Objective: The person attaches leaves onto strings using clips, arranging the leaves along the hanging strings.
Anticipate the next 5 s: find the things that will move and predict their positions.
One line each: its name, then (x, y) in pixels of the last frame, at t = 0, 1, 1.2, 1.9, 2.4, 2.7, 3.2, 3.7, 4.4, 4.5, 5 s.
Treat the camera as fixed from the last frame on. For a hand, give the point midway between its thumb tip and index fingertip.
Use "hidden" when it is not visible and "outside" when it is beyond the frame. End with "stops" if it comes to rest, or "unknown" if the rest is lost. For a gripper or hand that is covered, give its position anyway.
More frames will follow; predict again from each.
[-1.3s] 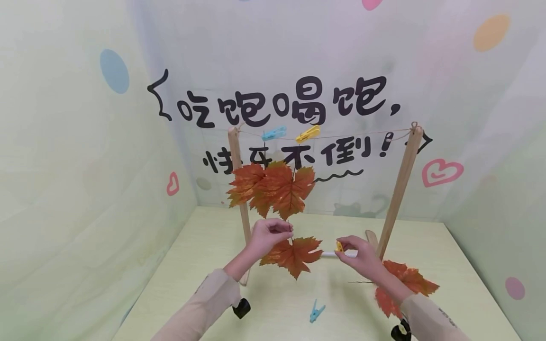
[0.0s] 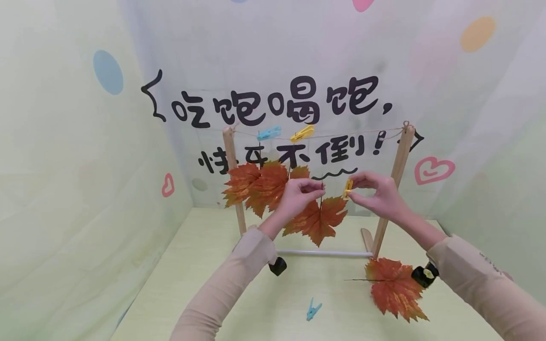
red-orange maple leaf: (319, 218) (328, 187) (329, 185) (327, 186) (326, 186) (326, 186) (326, 186) (324, 186) (326, 188) (325, 190) (323, 186)
yellow clothespin: (348, 189) (353, 151) (350, 143) (343, 128) (339, 126) (336, 126) stops
left hand: (315, 189) (320, 153) (321, 149) (321, 148) (319, 149) (319, 149) (319, 148) (318, 149) (318, 150) (318, 151) (323, 164)
right hand: (340, 188) (346, 146) (346, 140) (340, 121) (336, 121) (333, 121) (330, 122) (330, 122) (339, 129) (341, 133) (357, 160)

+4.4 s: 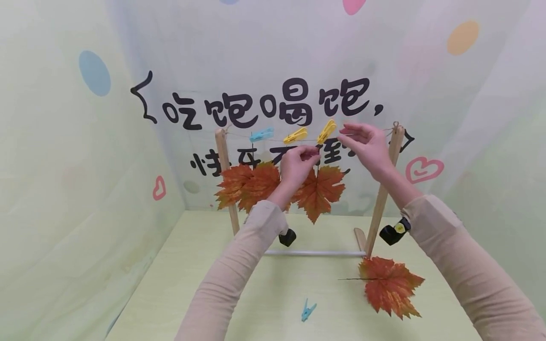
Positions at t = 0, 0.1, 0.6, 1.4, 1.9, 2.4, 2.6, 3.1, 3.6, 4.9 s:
red-orange maple leaf: (389, 285) (389, 285) (389, 285) (389, 285) (389, 285) (389, 285) (389, 285) (389, 285) (386, 284) (372, 276)
left hand: (310, 153) (310, 154) (314, 167) (328, 201) (333, 230) (330, 249) (332, 259) (340, 279) (341, 281) (337, 253)
right hand: (331, 132) (333, 136) (348, 162) (365, 217) (365, 235) (358, 246) (356, 249) (361, 255) (360, 257) (361, 248)

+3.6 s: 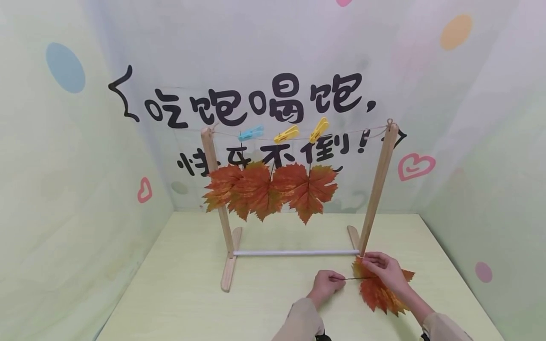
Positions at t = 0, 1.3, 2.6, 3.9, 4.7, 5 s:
red-orange maple leaf: (381, 287) (368, 279) (292, 263) (266, 266) (274, 266) (279, 266)
light blue clothespin: (301, 316) (301, 316) (301, 316) (302, 313) (313, 308) (321, 298)
left hand: (335, 281) (330, 253) (282, 228) (257, 235) (264, 232) (270, 231)
right hand: (354, 256) (354, 248) (325, 260) (293, 303) (308, 303) (317, 294)

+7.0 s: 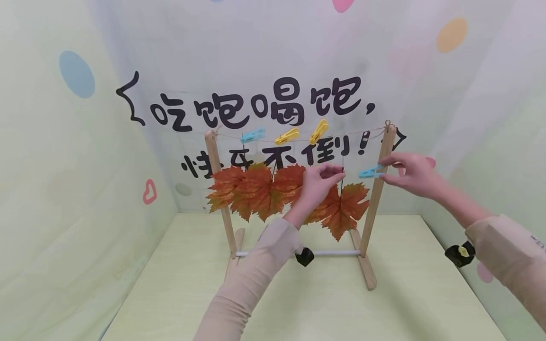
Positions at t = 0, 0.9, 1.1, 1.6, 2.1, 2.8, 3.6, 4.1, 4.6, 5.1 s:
red-orange maple leaf: (340, 209) (350, 192) (349, 192) (349, 190) (350, 188) (349, 186) (346, 184) (347, 184) (347, 187) (346, 189)
light blue clothespin: (370, 172) (379, 145) (379, 142) (375, 129) (369, 126) (364, 127) stops
left hand: (334, 171) (344, 149) stops
right hand: (370, 172) (378, 146) (379, 141) (373, 129) (367, 123) (361, 124) stops

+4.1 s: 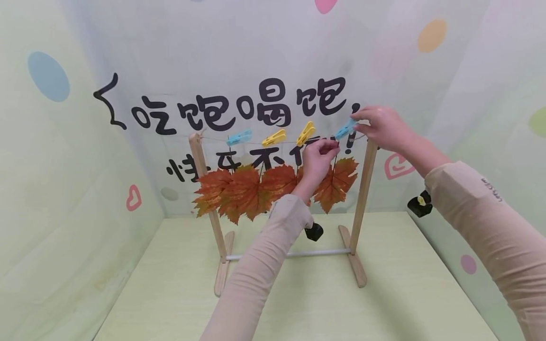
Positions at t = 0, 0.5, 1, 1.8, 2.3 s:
left hand: (329, 145) (330, 147) (328, 147) (322, 165) (292, 190)
right hand: (343, 124) (341, 124) (343, 124) (360, 138) (353, 174)

